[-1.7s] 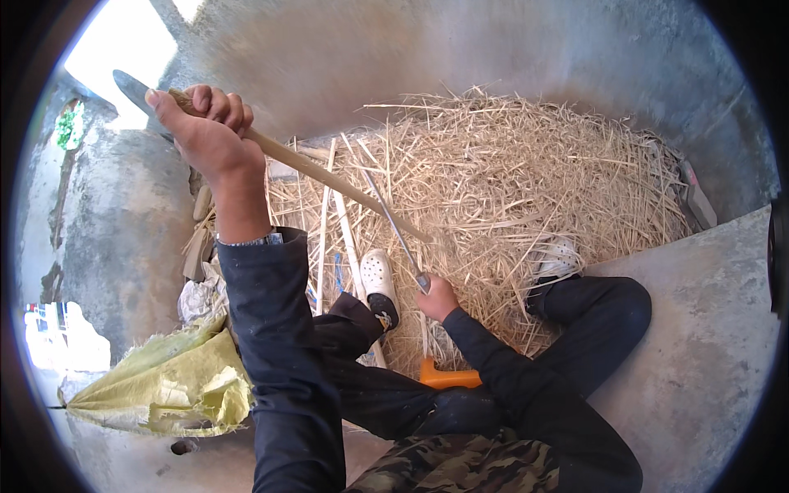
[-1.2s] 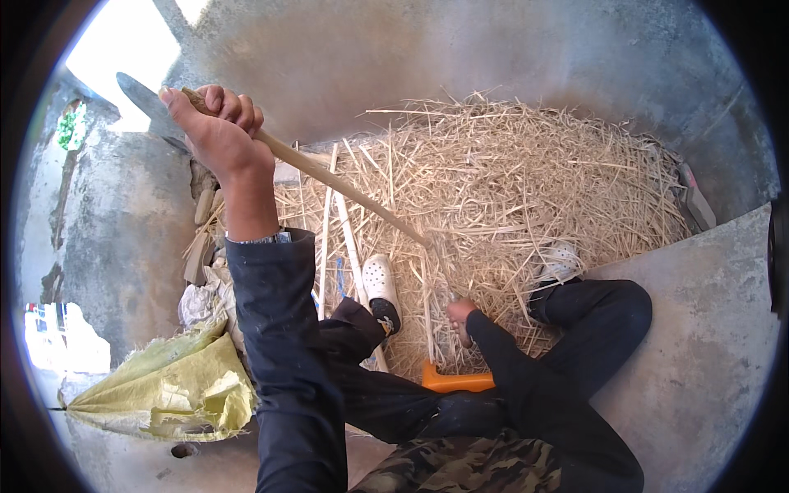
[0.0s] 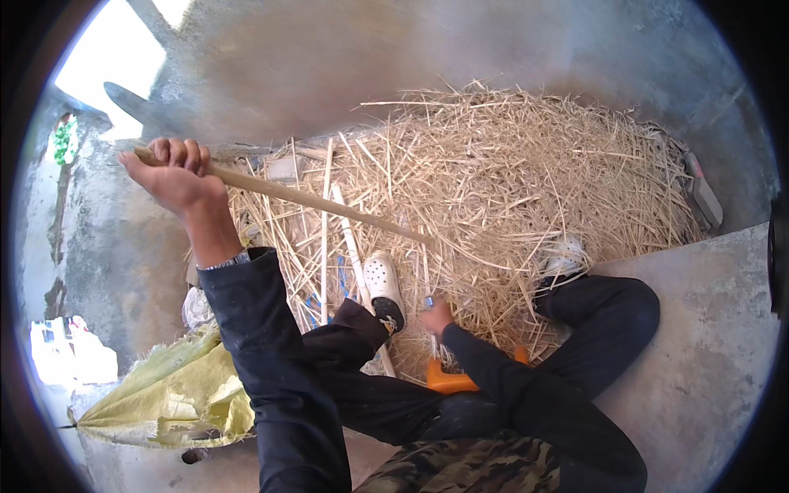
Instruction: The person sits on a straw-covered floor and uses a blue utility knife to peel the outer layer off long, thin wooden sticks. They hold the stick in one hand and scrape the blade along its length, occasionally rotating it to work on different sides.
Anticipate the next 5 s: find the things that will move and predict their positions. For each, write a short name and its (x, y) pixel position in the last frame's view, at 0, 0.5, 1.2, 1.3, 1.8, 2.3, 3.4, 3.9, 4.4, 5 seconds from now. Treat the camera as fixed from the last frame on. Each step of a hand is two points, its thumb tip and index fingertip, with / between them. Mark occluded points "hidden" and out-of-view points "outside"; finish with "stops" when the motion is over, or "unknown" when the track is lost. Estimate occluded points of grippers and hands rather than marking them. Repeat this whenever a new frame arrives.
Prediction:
long flat bamboo stick: (290, 195) (279, 213) (286, 204) (290, 199) (300, 195) (291, 204) (278, 222) (297, 237) (288, 215) (274, 223)
long-bladed metal knife: (418, 265) (341, 242) (388, 251) (422, 258) (429, 269) (388, 248) (443, 276) (344, 246) (347, 242) (352, 240)
left hand: (116, 169)/(161, 162) (113, 189)/(157, 184) (112, 175)/(168, 166) (115, 168)/(172, 160) (117, 159)/(171, 155) (110, 175)/(164, 163) (147, 180)/(184, 184) (148, 209)/(185, 203) (154, 181)/(178, 189) (150, 213)/(177, 212)
right hand: (421, 311)/(423, 306) (385, 310)/(387, 300) (407, 302)/(407, 295) (426, 305)/(425, 298) (430, 304)/(433, 301) (419, 301)/(420, 291) (445, 314)/(451, 315) (377, 324)/(377, 312) (390, 309)/(390, 305) (383, 308)/(384, 303)

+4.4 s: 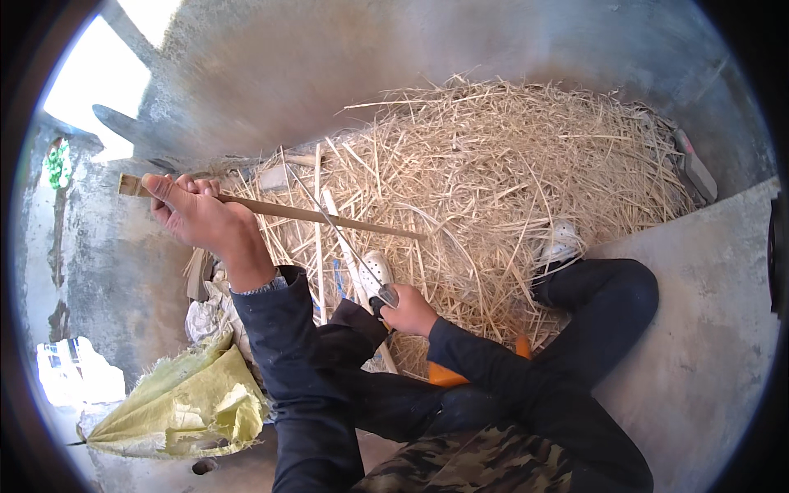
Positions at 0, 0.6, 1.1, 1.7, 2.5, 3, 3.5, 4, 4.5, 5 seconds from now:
long flat bamboo stick: (279, 211) (266, 220) (268, 226) (275, 218) (284, 211) (282, 221) (273, 244) (282, 239) (276, 248) (286, 248)
long-bladed metal knife: (343, 239) (347, 236) (334, 243) (425, 258) (444, 261) (445, 264) (376, 259) (335, 243) (336, 241) (282, 264)
left hand: (149, 184)/(173, 191) (147, 214)/(172, 213) (153, 217)/(183, 213) (151, 198)/(182, 197) (148, 196)/(176, 196) (144, 224)/(178, 211) (139, 264)/(174, 248) (140, 270)/(180, 256) (141, 291)/(181, 272) (146, 294)/(189, 270)
right hand: (388, 304)/(389, 299) (381, 302)/(382, 298) (382, 311)/(381, 302) (430, 300)/(431, 295) (444, 305)/(448, 297) (454, 306)/(457, 301) (399, 304)/(399, 295) (387, 306)/(391, 304) (387, 311)/(386, 302) (364, 338)/(364, 322)

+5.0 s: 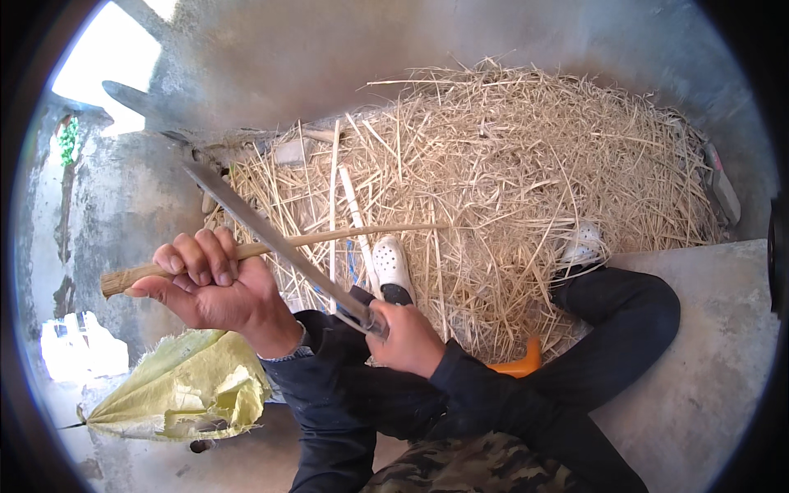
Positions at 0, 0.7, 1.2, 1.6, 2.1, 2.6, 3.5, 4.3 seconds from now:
long flat bamboo stick: (288, 243) (282, 239) (287, 231) (288, 232) (288, 228) (292, 225) (278, 215) (282, 230)
long-bladed metal knife: (288, 251) (346, 234) (416, 237) (424, 245) (432, 239) (433, 249) (425, 250) (450, 255)
left hand: (133, 295)/(180, 267) (130, 295)/(184, 265) (125, 281)/(173, 260) (126, 278)/(171, 259) (126, 269)/(172, 247) (128, 265)/(175, 241) (127, 233)/(174, 212) (132, 262)/(179, 244)
right hand: (372, 335)/(373, 317) (411, 313)/(409, 301) (430, 296)/(429, 290) (430, 293)/(432, 290) (446, 292)/(448, 289) (441, 296)/(445, 294) (441, 297)/(445, 293) (451, 303)/(455, 300)

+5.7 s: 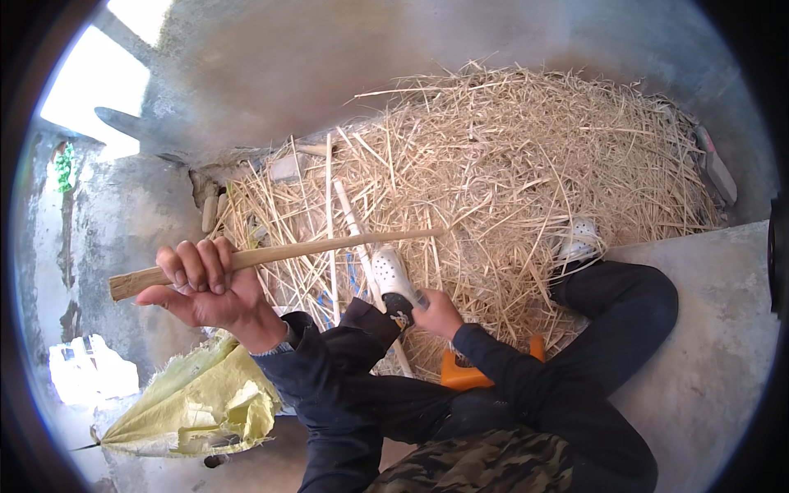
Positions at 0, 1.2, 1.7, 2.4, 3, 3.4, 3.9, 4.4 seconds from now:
long flat bamboo stick: (279, 253) (284, 247) (282, 241) (280, 242) (284, 267) (287, 277) stops
long-bladed metal knife: (393, 265) (419, 256) (411, 254) (455, 264) (395, 259) (355, 252) (366, 247) (391, 258)
left hand: (139, 306)/(181, 283) (141, 288)/(182, 270) (138, 276)/(179, 260) (136, 279)/(175, 264) (145, 317)/(189, 301) (153, 332)/(196, 310) (159, 340)/(205, 317) (156, 339)/(202, 316)
right hand: (416, 305)/(418, 300) (427, 305)/(429, 299) (425, 305)/(427, 301) (457, 307)/(459, 305) (419, 305)/(422, 300) (409, 313)/(411, 305) (415, 308)/(419, 305) (418, 301)/(417, 294)

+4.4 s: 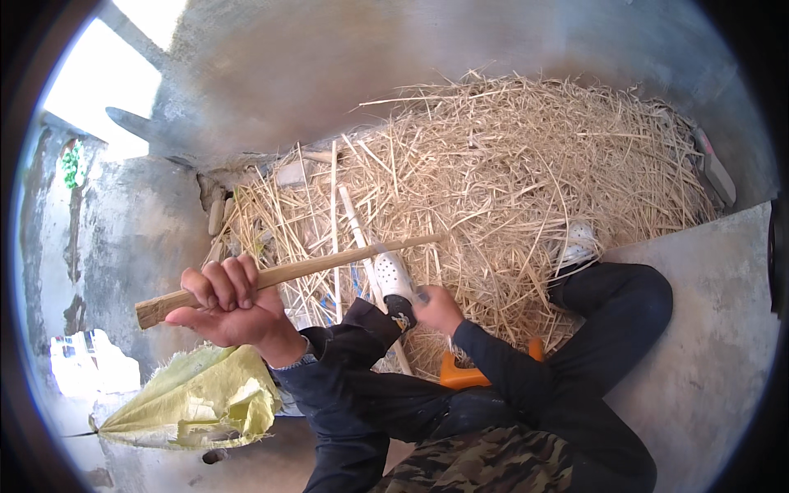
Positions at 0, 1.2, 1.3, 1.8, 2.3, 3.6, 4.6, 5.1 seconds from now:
long-bladed metal knife: (391, 261) (412, 251) (368, 242) (364, 243) (371, 242) (438, 263) (357, 247) (376, 266)
left hand: (165, 322)/(210, 303) (178, 336)/(227, 306) (177, 337)/(227, 306) (170, 321)/(219, 297) (170, 317)/(221, 294) (163, 305)/(209, 285) (164, 326)/(207, 306) (172, 342)/(218, 316)
right hand: (417, 303)/(416, 296) (436, 307)/(438, 302) (416, 310)/(418, 303) (417, 307)/(419, 301) (416, 306)/(419, 299) (446, 305)/(451, 303) (404, 312)/(404, 306) (407, 314)/(411, 312)

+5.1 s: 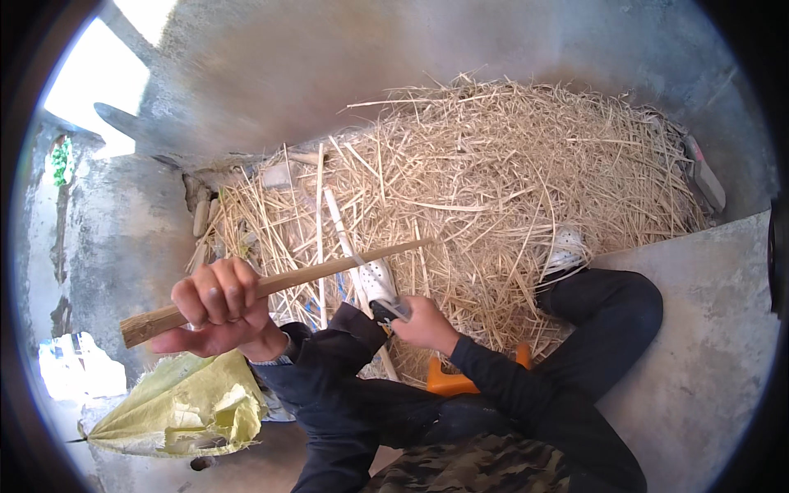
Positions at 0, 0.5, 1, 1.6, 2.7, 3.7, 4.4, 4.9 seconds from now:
long flat bamboo stick: (284, 281) (282, 286) (275, 278) (264, 269) (271, 256) (125, 272) (246, 216) (267, 275)
long-bladed metal knife: (364, 269) (327, 257) (385, 267) (444, 264) (413, 250) (631, 333) (570, 336) (561, 336)
left hand: (153, 349)/(200, 322) (157, 364)/(200, 332) (150, 345)/(194, 318) (148, 315)/(196, 296) (136, 273)/(193, 255) unknown
right hand: (395, 319)/(399, 316) (385, 324)/(388, 316) (408, 310)/(407, 301) (458, 309)/(460, 307) (443, 303)/(447, 300) (602, 378)/(608, 367) (561, 392)/(564, 397) (539, 383)/(547, 383)

